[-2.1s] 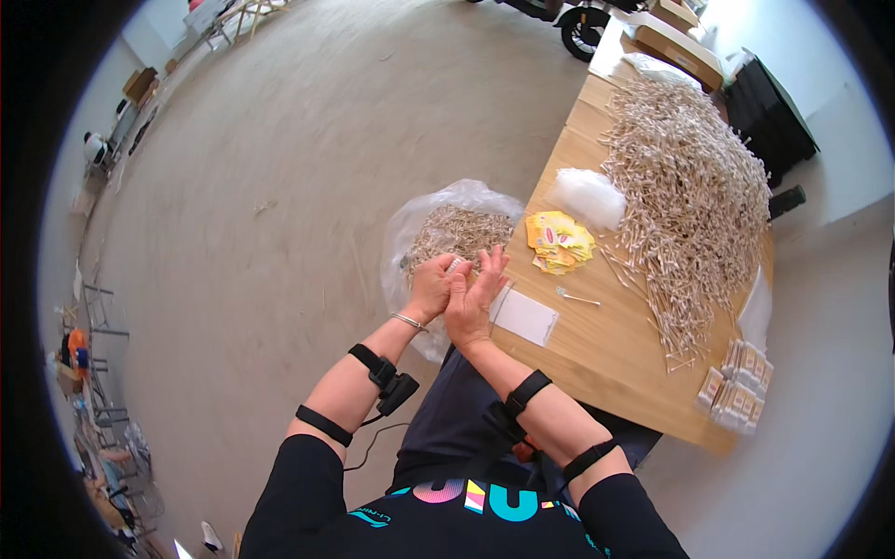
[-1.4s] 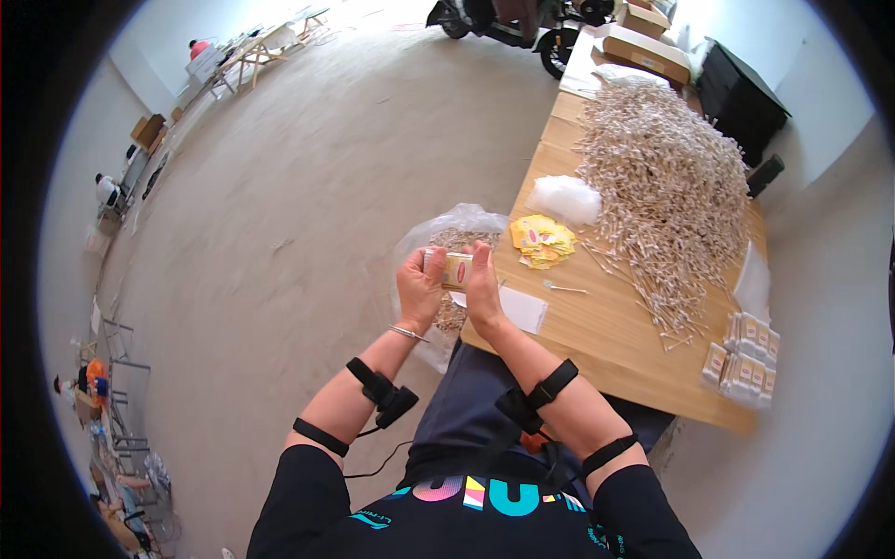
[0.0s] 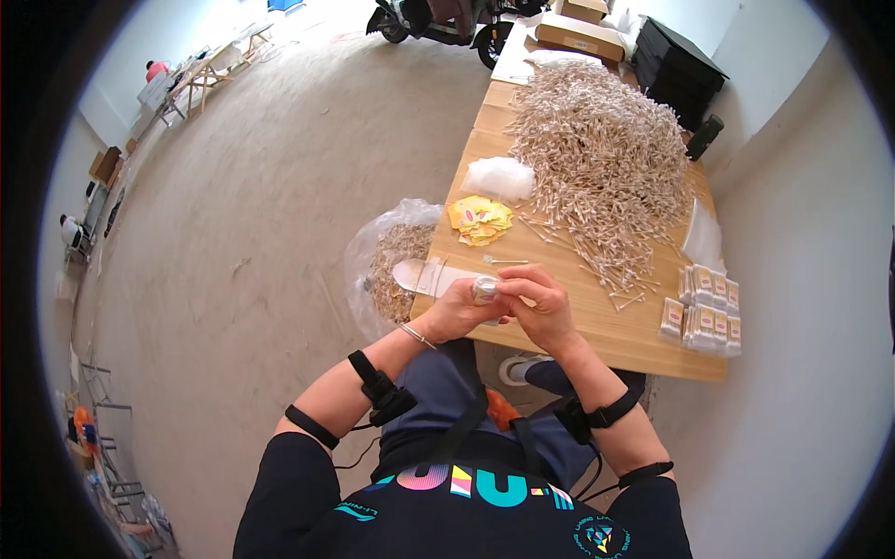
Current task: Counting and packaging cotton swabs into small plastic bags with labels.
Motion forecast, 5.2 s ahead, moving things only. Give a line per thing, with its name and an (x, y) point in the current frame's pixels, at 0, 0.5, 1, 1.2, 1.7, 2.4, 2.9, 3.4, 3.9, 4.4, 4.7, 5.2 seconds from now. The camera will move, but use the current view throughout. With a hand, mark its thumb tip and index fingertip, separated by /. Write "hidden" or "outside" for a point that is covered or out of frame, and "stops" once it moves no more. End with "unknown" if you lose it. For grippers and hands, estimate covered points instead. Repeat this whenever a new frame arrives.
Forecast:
small labeled bag of cotton swabs: (484, 289) (499, 297) (513, 308) stops
right hand: (503, 298)/(498, 286) (512, 303)/(510, 291) (520, 304)/(522, 306) (517, 311)/(519, 316) (516, 321)/(516, 311) (525, 316)/(520, 305) (512, 323)/(512, 312) (525, 318)/(523, 300) (528, 323)/(522, 309) (519, 313)/(520, 305) (518, 309)/(518, 310) (524, 308)/(522, 308)

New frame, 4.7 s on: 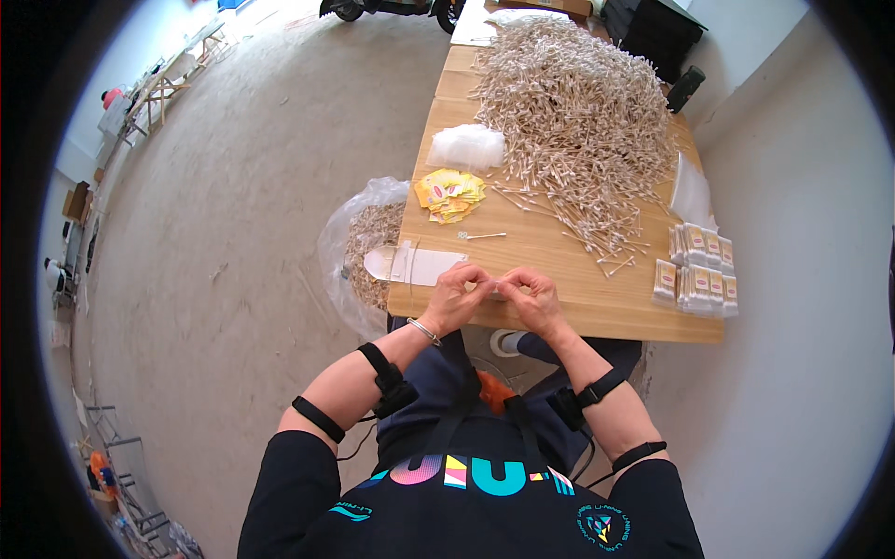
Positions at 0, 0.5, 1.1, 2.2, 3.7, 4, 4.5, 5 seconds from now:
small labeled bag of cotton swabs: (496, 291) (498, 291) (488, 284) (625, 246) (675, 236) stops
left hand: (491, 285)/(486, 284) (490, 284)/(489, 287) (474, 281)/(475, 276) (470, 263)/(471, 262) (467, 287)/(468, 284) stops
right hand: (500, 286)/(499, 287) (506, 284)/(504, 284) (486, 279)/(487, 277) (624, 260)/(619, 263) (649, 239)/(660, 240) (651, 230)/(661, 232) (643, 231)/(647, 234) (635, 239)/(644, 238)

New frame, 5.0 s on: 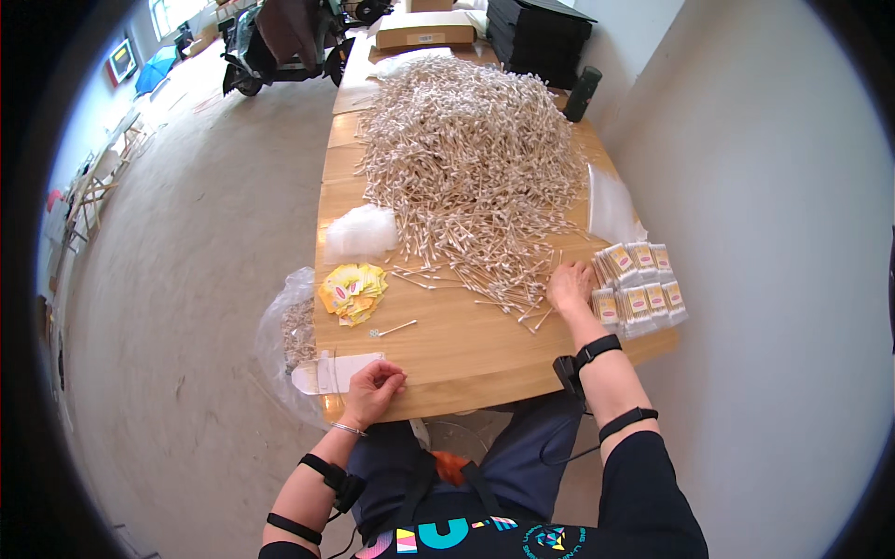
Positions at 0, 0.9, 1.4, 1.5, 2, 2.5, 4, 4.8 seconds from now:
left hand: (399, 375)/(399, 372) (403, 384)/(403, 380) (404, 379)/(403, 376) (404, 379)/(403, 376) (409, 365)/(405, 354) (409, 350)/(411, 340) (416, 350)/(406, 326) (415, 342)/(397, 321)
right hand: (561, 273)/(571, 267) (479, 196)/(478, 174) (467, 263)/(457, 254) (460, 278)/(451, 268) (463, 316)/(461, 284) (428, 333)/(422, 311) (475, 331)/(475, 327) (427, 334)/(420, 308)

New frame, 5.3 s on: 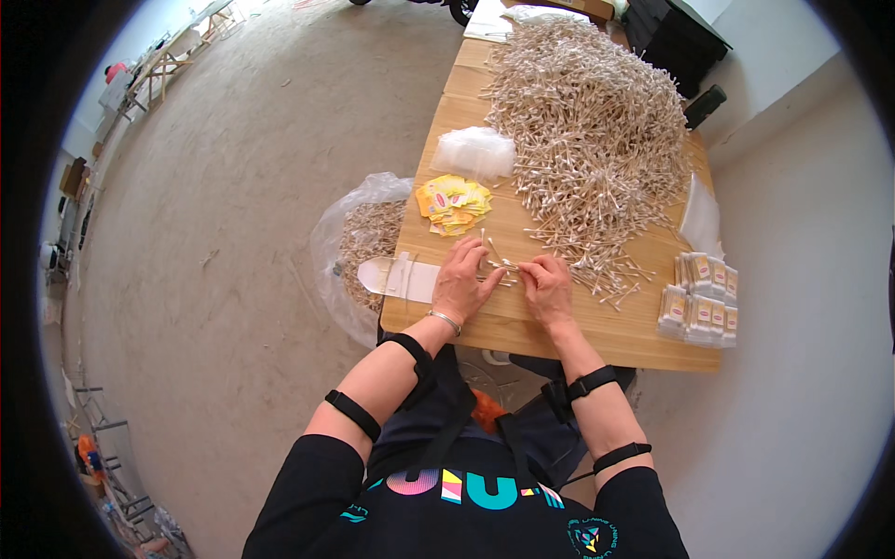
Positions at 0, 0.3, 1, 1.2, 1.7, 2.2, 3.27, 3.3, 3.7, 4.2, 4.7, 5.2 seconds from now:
bunch of cotton swabs: (503, 271) (510, 274) (503, 280) (503, 278) (508, 275) (507, 276) (514, 281) (513, 281) (509, 283) stops
left hand: (501, 271)/(488, 253) (499, 261)/(487, 239) (495, 287)/(498, 278) (498, 296)/(503, 276) (498, 290)/(498, 257) (498, 287)/(496, 262) (503, 304)/(506, 277) (503, 304)/(506, 277) (500, 305)/(505, 279) (502, 303)/(503, 281) (503, 293)/(499, 259) (504, 294)/(500, 258)
right hand: (523, 272)/(522, 267) (521, 275)/(521, 270) (547, 260)/(548, 256) (513, 270)/(511, 262) (537, 275)/(535, 271) (531, 281)/(532, 276) (536, 278)/(545, 253) (530, 277)/(537, 251) (537, 265)/(539, 244) (529, 256)/(533, 246) (522, 266)/(520, 260) (519, 255)/(515, 246)

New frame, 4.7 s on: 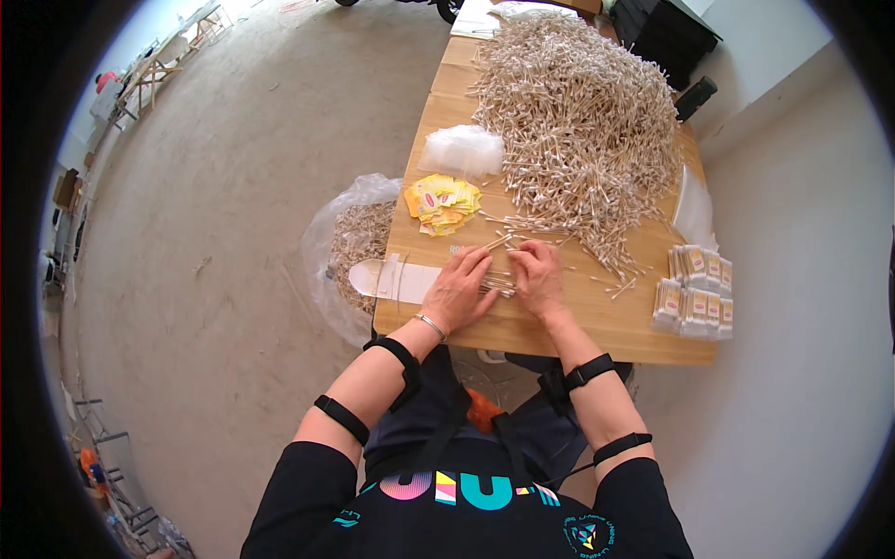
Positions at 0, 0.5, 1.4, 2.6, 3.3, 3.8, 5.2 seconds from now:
bunch of cotton swabs: (498, 282) (500, 285) (501, 284) (471, 280) (482, 282) (479, 282) (474, 283)
left hand: (495, 291)/(489, 257) (496, 292)/(491, 256) (494, 297)/(492, 268) (456, 248)/(462, 239) (449, 253)/(456, 241) stops
right hand: (513, 263)/(511, 257) (510, 253)/(506, 244) (519, 269)/(530, 246) (456, 317)/(490, 264) (485, 288)/(510, 249) (502, 264)/(515, 237) (492, 265)/(502, 238)

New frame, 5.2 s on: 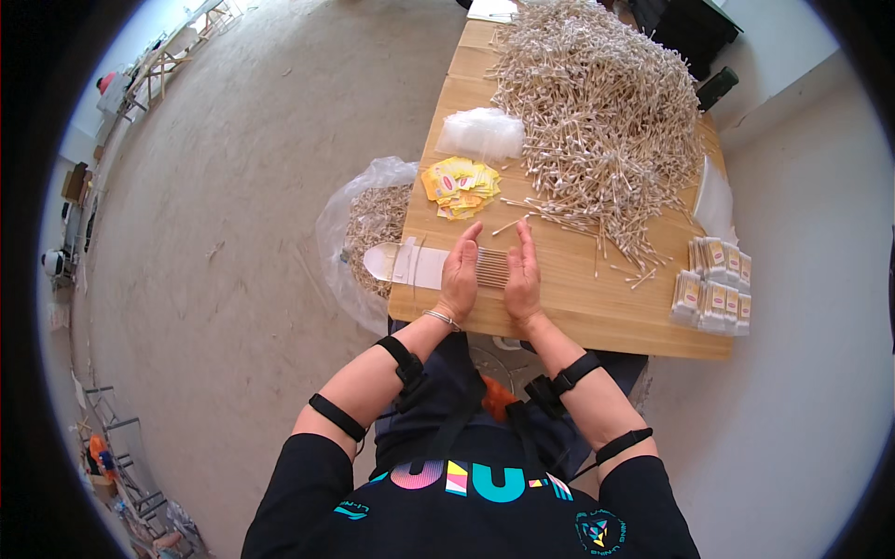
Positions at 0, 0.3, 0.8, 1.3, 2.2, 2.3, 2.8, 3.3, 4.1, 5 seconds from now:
left hand: (469, 239)/(479, 226) (465, 239)/(477, 226) (477, 289)/(478, 261) (493, 325)/(490, 280) (499, 314)/(488, 268) (499, 315)/(488, 267) (502, 307)/(490, 262) (503, 300)/(488, 255) (487, 290)/(487, 252) (486, 280)/(484, 251)
right hand: (511, 250)/(522, 222) (481, 295)/(506, 250) (473, 304)/(507, 245) unknown

